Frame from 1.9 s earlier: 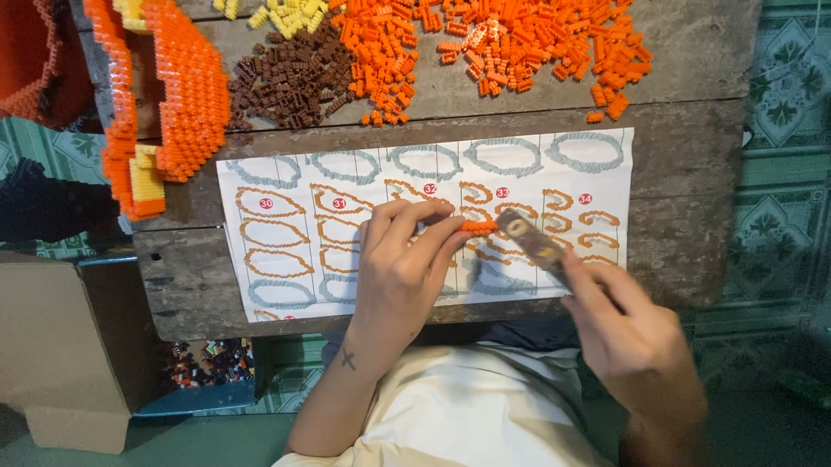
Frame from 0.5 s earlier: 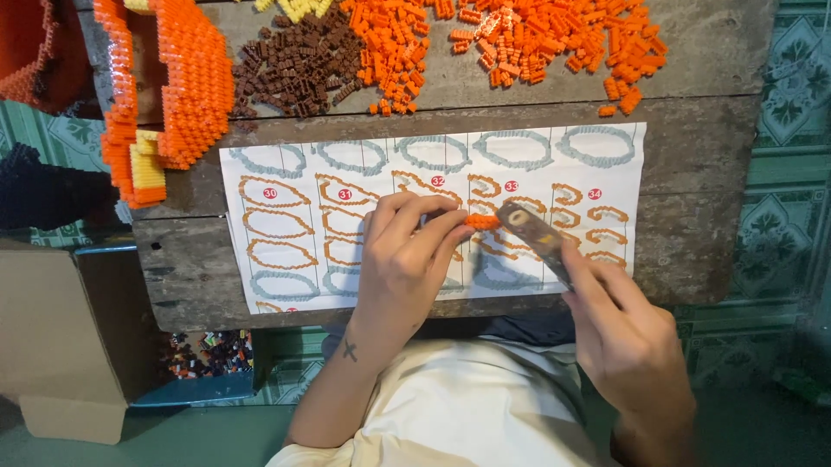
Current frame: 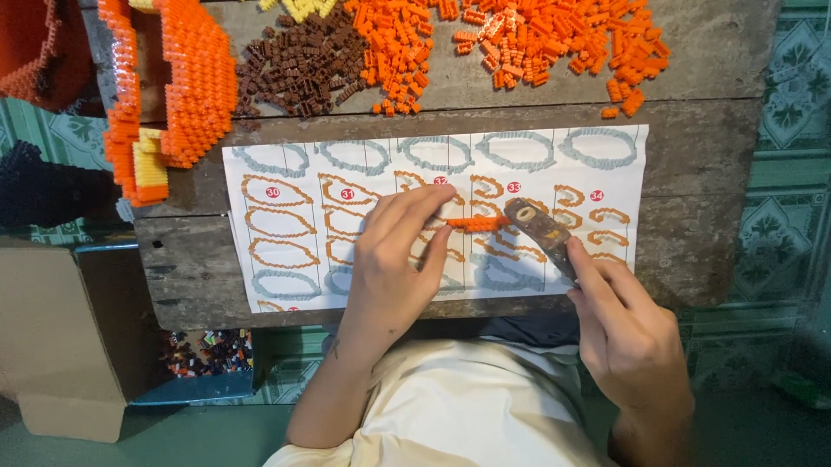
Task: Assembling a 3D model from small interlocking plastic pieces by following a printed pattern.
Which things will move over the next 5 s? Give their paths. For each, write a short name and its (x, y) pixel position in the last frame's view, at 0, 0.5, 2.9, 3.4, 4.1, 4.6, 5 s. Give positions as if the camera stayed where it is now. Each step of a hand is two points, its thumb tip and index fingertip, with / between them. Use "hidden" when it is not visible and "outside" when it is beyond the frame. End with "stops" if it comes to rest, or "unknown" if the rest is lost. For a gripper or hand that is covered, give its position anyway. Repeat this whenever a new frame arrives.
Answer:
paint-spattered hammer: (558, 250) (668, 216) (709, 212) stops
long strip of joined orange pieces: (476, 223) (486, 233) (535, 265) stops
small orange interlocking piece: hidden hidden hidden (620, 60) (542, 239) (490, 210) (500, 210)
left hand: (444, 235)/(452, 190) (452, 236)/(463, 217) unknown
right hand: (576, 297)/(570, 248) (666, 244)/(687, 200) (596, 192)/(604, 172) (618, 77)/(638, 69) (570, 252)/(563, 226) (543, 112)/(542, 99) (526, 78)/(530, 71)

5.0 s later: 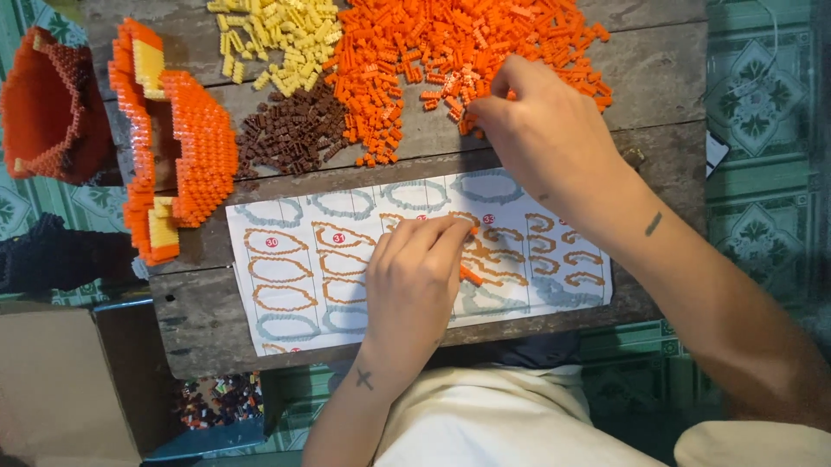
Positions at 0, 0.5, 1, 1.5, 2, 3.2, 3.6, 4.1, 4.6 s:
small orange interlocking piece: (471, 231) (476, 229) (489, 242) (486, 243) (492, 243) (479, 239) (486, 238) (486, 239) (493, 242)
small orange interlocking piece: (470, 119) (484, 183) (497, 246) (493, 245) (502, 241) (492, 251) (495, 245) stops
small orange interlocking piece: hidden hidden hidden hidden (500, 112) (503, 242) stops
left hand: (459, 249)/(467, 220) (470, 245)/(478, 224) (483, 248)/(487, 241) (483, 247)/(485, 241) (480, 257)/(485, 245) (482, 261)/(471, 221) (487, 259)/(480, 233) stops
right hand: (482, 121)/(485, 115) (521, 231)/(514, 215) (506, 249)/(502, 248) (504, 254)/(493, 245) (521, 129)/(507, 116) (514, 261)/(509, 234) (510, 262)/(503, 238) (506, 261)/(505, 239) (507, 261)/(511, 241)

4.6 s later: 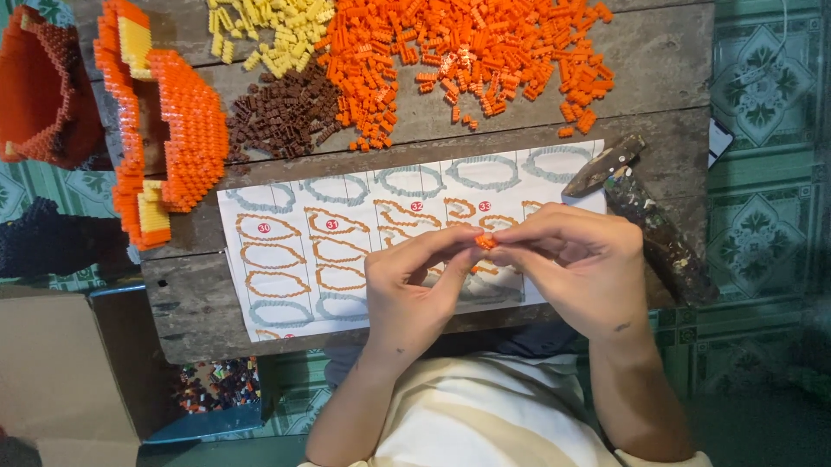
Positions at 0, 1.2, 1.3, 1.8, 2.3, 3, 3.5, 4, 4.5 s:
small orange interlocking piece: (483, 240) (504, 265) (500, 265) (484, 272) (479, 272) (480, 271) (482, 269) hidden hidden
left hand: (476, 259)/(476, 232) (451, 285)/(461, 264) stops
right hand: (498, 260)/(501, 240) (517, 279)/(515, 263) (512, 278)/(510, 264) (497, 293)/(490, 276) (489, 292)/(481, 276) (491, 295)/(484, 273) (496, 289)/(491, 274) (489, 297)/(475, 273) (507, 304)/(497, 284)

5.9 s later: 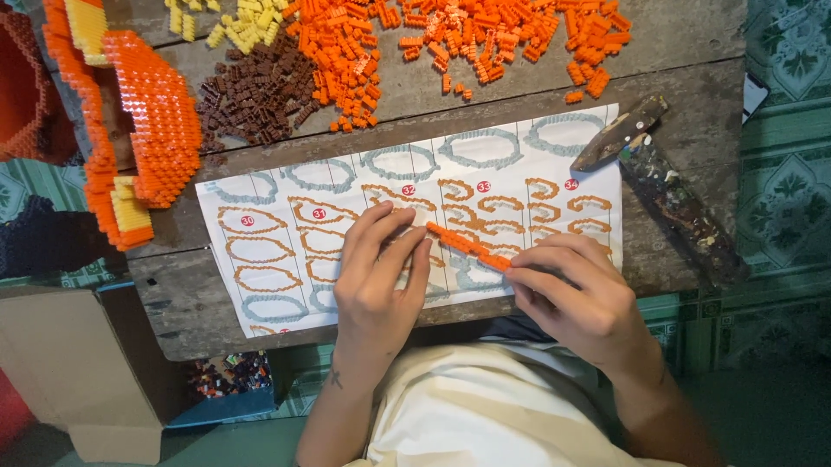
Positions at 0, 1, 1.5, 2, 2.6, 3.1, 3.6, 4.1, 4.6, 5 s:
small orange interlocking piece: hidden hidden hidden (493, 84) (549, 135) (532, 254) (478, 291) (473, 291) (485, 284) (487, 283)
small orange interlocking piece: hidden hidden hidden hidden hidden (446, 227) (467, 290) (466, 288) hidden hidden
left hand: (432, 237)/(424, 222) (428, 249)/(427, 230) (420, 249)/(419, 222) (426, 157)/(436, 133) (476, 79)/(479, 76) (444, 239)/(448, 224) (454, 299)/(460, 281) (456, 297)/(459, 281) (468, 292)/(477, 276) (473, 291)/(481, 274)
right hand: (515, 266)/(508, 274) (468, 274)/(464, 235) (561, 215)/(551, 189) (507, 90)/(508, 78) (565, 148)/(562, 129) (541, 265)/(545, 258) (482, 303)/(488, 295) (480, 304)/(484, 296) (496, 308)/(494, 292) (498, 304)/(499, 289)

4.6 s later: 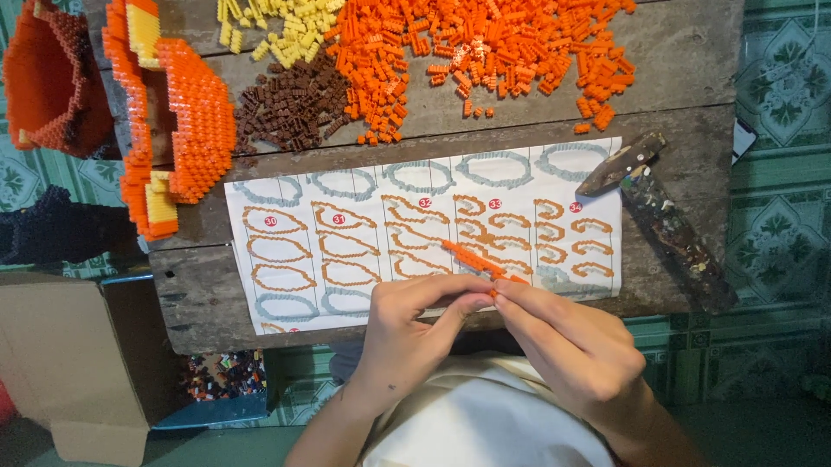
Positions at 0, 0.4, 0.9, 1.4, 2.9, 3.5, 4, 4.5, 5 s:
small orange interlocking piece: (495, 294) (497, 294) hidden hidden (512, 234) (473, 226) (461, 223) (452, 226) (411, 234)
small orange interlocking piece: hidden hidden hidden hidden hidden (455, 221) (454, 225) (448, 225) (402, 231)
left hand: (478, 301)/(488, 286) (483, 301)/(492, 285) (492, 304)/(501, 290) (512, 309)/(513, 291) (452, 231)/(454, 222) (445, 228)/(450, 221) (446, 232)/(451, 223) (441, 235)/(442, 223) (391, 245)/(393, 228)
right hand: (505, 318)/(503, 302) (506, 315)/(509, 299) (513, 319)/(512, 302) (521, 313)/(530, 312) (523, 249)/(519, 237) (485, 243)/(478, 232) (474, 240)/(465, 227) (463, 247)/(460, 234) (464, 82)/(475, 78)

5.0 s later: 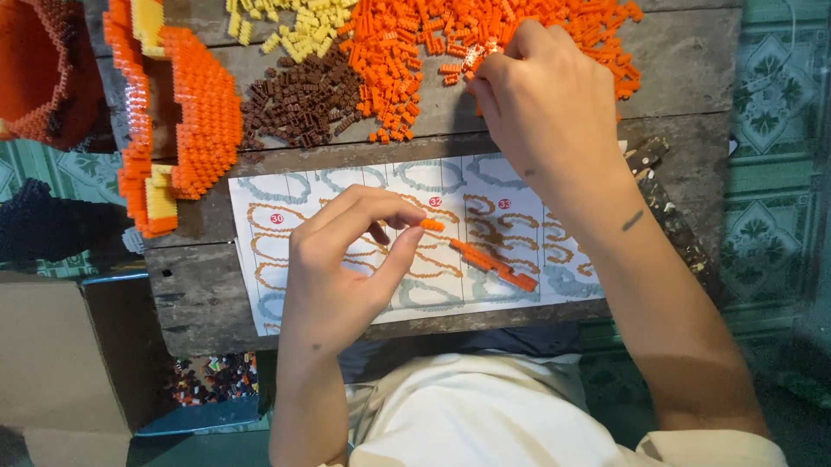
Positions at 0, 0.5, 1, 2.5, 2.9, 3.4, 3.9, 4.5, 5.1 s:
small orange interlocking piece: (436, 226) (460, 272) (453, 278) hidden hidden hidden hidden hidden hidden
small orange interlocking piece: (427, 223) (450, 266) (440, 269) (480, 279) (489, 284) (449, 247) (459, 247) (467, 255) (456, 247)
small orange interlocking piece: hidden (466, 83) (501, 137) (488, 279) (495, 280) hidden hidden hidden hidden
left hand: (415, 236)/(420, 219) (437, 272)/(443, 253) (432, 281)/(432, 260) (478, 296)/(474, 274) (483, 299)/(484, 279) (437, 254)/(440, 231) (444, 252)/(448, 233) (451, 259)/(456, 241) (461, 267)/(464, 251)
right hand: (481, 81)/(493, 77) (481, 85)/(480, 77) (505, 153)/(494, 128) (499, 296)/(491, 275) (500, 297)/(501, 276) (503, 281)/(507, 252) (512, 279)/(510, 256) (507, 283)/(509, 251) (494, 282)/(487, 256)

